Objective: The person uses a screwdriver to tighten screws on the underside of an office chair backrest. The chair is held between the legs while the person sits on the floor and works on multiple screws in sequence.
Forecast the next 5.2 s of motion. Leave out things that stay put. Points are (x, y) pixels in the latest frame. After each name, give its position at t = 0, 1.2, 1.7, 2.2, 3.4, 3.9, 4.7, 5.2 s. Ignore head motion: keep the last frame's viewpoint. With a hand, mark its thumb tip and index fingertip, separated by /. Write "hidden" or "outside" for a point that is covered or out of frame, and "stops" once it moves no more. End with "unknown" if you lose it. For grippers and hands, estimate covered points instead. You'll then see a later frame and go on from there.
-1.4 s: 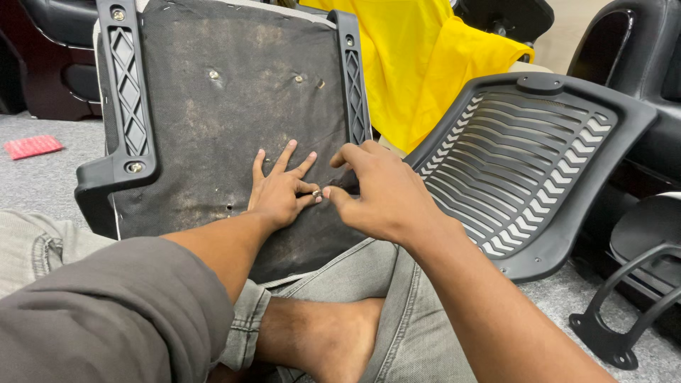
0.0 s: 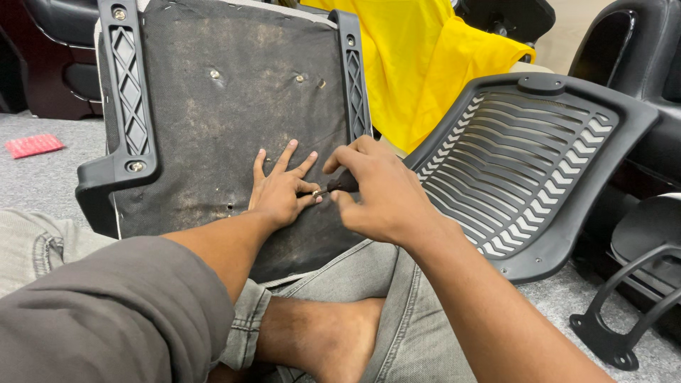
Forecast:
black-handled screwdriver: (340, 184) (341, 182) (341, 185) (341, 186) (343, 192) (330, 285) (309, 259) (349, 195)
right hand: (343, 198)/(334, 174) (340, 192)/(343, 165) (338, 196)/(342, 176) (337, 197)/(338, 175) (350, 204)/(330, 193) (337, 205)/(339, 189) (322, 269)/(332, 249) (357, 194)/(364, 187)

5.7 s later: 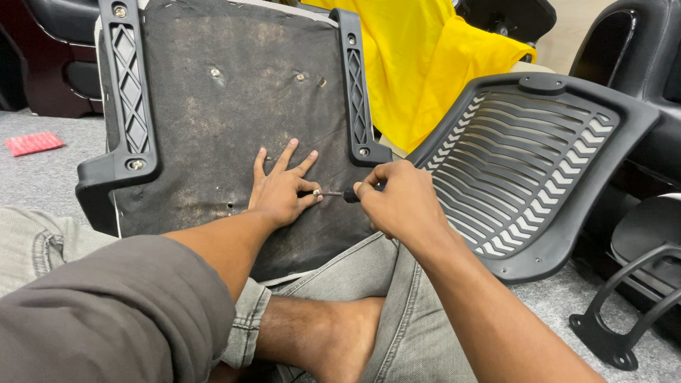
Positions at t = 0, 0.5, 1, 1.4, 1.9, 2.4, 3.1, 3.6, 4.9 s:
black-handled screwdriver: (353, 195) (348, 188) (348, 185) (346, 184) (347, 181) (346, 183) (343, 190) (349, 187) (348, 185)
right hand: (359, 186)/(362, 195) (370, 200)/(351, 184) (352, 192)/(361, 175) (347, 188)/(359, 170) (345, 183)/(362, 169) (343, 188)/(353, 170) (346, 200)/(334, 184) (355, 198)/(352, 174) (354, 195)/(347, 177)

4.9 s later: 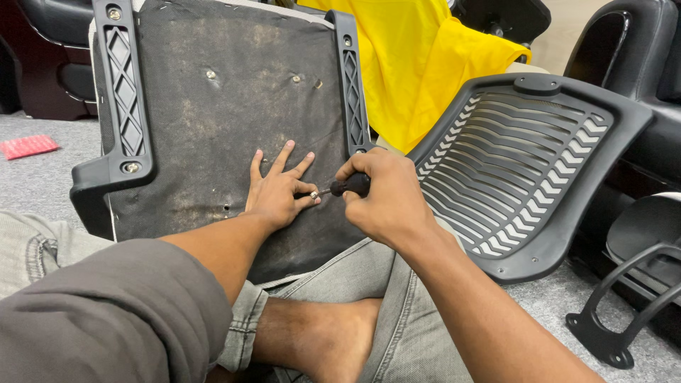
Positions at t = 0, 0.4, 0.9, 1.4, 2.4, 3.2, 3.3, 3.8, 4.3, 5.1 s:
right hand: (350, 196)/(343, 179) (352, 186)/(363, 162) (355, 194)/(354, 175) (344, 196)/(347, 175) (347, 196)/(346, 171) (352, 194)/(344, 183) (353, 193)/(345, 183) (350, 189)/(347, 174) (351, 191)/(350, 174) (343, 197)/(354, 174)

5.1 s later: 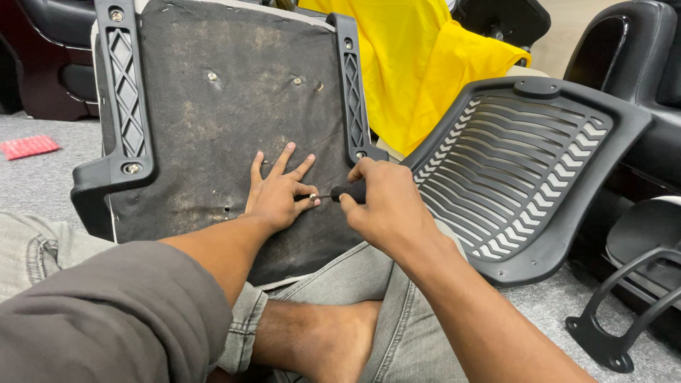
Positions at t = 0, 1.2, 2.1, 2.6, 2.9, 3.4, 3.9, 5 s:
right hand: (342, 199)/(353, 176) (345, 196)/(349, 181) (334, 203)/(343, 184) (335, 210)/(333, 185) (344, 209)/(341, 191) (342, 205)/(339, 194) (345, 196)/(353, 176) (357, 208)/(346, 193)

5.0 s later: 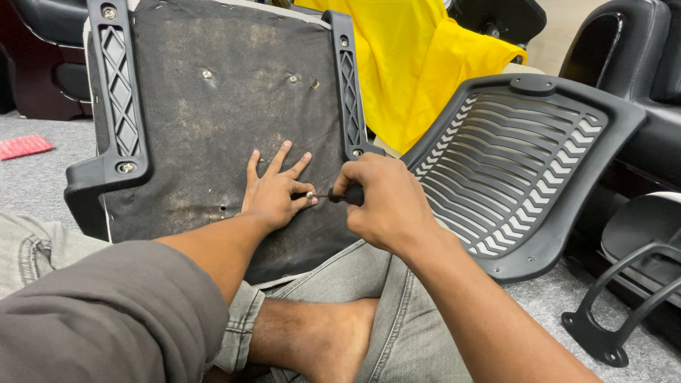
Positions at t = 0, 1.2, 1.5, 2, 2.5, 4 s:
right hand: (355, 206)/(343, 192) (352, 208)/(332, 194) (350, 201)/(346, 186) (345, 192)/(348, 172) (347, 194)/(346, 175) (357, 206)/(338, 188)

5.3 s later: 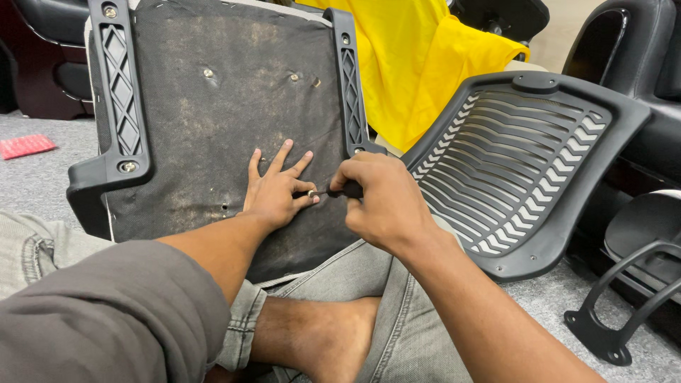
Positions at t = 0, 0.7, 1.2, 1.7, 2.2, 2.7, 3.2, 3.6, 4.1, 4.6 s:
black-handled screwdriver: (340, 189) (358, 185) (370, 186) (385, 193) (391, 195) (398, 197) (430, 188) (452, 185) (470, 219) (459, 223)
small metal screw: (311, 194) (311, 195) (322, 179) (331, 187) (370, 201) (377, 197) (405, 187) (428, 186) (448, 226) hidden
left hand: (321, 202)/(314, 193) (320, 203)/(315, 196) (330, 185)/(321, 175) (338, 190)/(343, 184) (369, 199)/(381, 198) (374, 198)/(386, 193) (399, 195)/(406, 197) (424, 185)/(425, 181) (416, 199)/(415, 187) (420, 182)/(417, 172)
right hand: (354, 198)/(338, 188) (368, 186)/(365, 158) (381, 175)/(402, 178) (390, 189)/(384, 197) (379, 195)/(376, 202) (380, 201)/(380, 204) (413, 193)/(406, 195) (436, 190)/(430, 196) (453, 232)/(453, 238) (445, 238)/(444, 246)

